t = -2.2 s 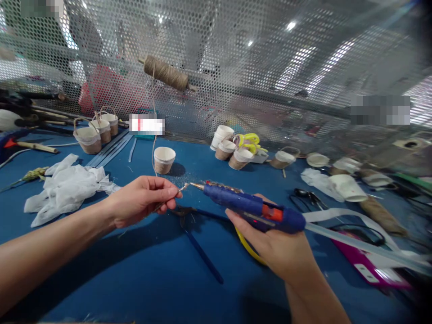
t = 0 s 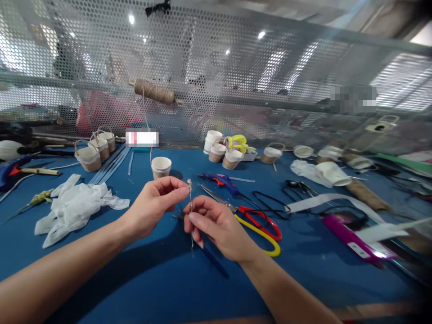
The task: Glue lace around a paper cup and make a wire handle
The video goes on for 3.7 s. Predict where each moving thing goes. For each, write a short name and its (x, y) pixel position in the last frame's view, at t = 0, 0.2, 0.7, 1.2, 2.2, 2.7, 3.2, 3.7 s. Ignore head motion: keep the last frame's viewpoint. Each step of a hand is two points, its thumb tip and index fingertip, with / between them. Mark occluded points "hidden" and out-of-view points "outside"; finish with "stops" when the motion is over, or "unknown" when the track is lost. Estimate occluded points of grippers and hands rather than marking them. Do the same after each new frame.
thin wire with jute twine: (191, 214) (194, 215) (196, 221) stops
left hand: (191, 189)/(186, 192) (193, 191)/(185, 196) (198, 197)/(189, 201) (196, 198)/(189, 200) (197, 201)/(189, 204) (197, 201)/(189, 203) (198, 199)/(188, 204) (197, 198)/(186, 205)
right hand: (188, 212)/(186, 212) (192, 210)/(189, 212) (193, 208)/(192, 212) (194, 206)/(195, 211) (192, 209)/(195, 211) (192, 208)/(197, 215) (193, 210)/(197, 219) (192, 210)/(194, 216)

